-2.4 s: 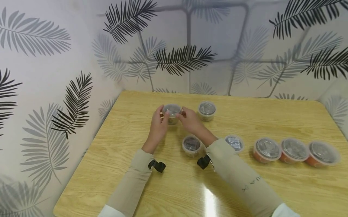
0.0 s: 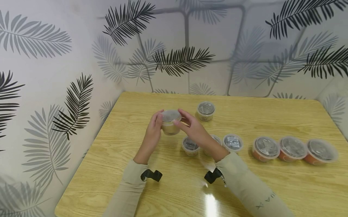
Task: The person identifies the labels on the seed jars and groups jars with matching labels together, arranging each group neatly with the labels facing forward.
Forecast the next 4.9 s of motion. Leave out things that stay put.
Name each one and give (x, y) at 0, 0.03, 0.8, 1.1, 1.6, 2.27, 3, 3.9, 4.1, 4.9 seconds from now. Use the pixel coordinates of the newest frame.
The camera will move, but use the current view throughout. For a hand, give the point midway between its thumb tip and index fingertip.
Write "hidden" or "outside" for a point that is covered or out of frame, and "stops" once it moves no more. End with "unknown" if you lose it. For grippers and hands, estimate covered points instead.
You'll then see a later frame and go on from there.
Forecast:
small clear plastic seed jar with silver lid: (171, 122) (171, 122) (171, 124) (170, 125) (169, 124) (169, 125) (170, 126) (170, 127) (171, 127) (165, 133)
left hand: (165, 112) (164, 112) (168, 115) (167, 114) (162, 115) (163, 115) (166, 116) (165, 117) (168, 117) (161, 121)
right hand: (177, 114) (177, 114) (175, 117) (175, 118) (176, 118) (175, 119) (174, 121) (175, 121) (174, 122) (169, 128)

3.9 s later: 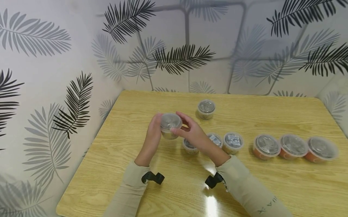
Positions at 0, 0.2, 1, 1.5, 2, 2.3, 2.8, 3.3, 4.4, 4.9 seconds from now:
small clear plastic seed jar with silver lid: (171, 125) (171, 126) (165, 132) (162, 137) (162, 140) (162, 140) (166, 140) stops
left hand: (165, 115) (168, 115) (162, 120) (161, 125) (162, 129) (162, 129) (168, 119) (188, 106) (202, 108) (199, 103)
right hand: (175, 120) (175, 120) (170, 127) (166, 131) (164, 135) (164, 136) (179, 119) (204, 103) (209, 106) (206, 102)

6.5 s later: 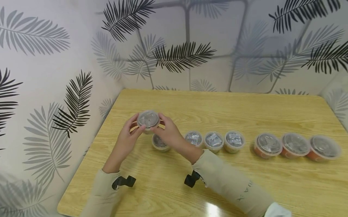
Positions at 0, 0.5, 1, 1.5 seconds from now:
small clear plastic seed jar with silver lid: (148, 121) (141, 130) (140, 136) (142, 137)
left hand: (146, 119) (139, 128) (137, 132) (140, 134)
right hand: (156, 119) (148, 128) (148, 131) (149, 135)

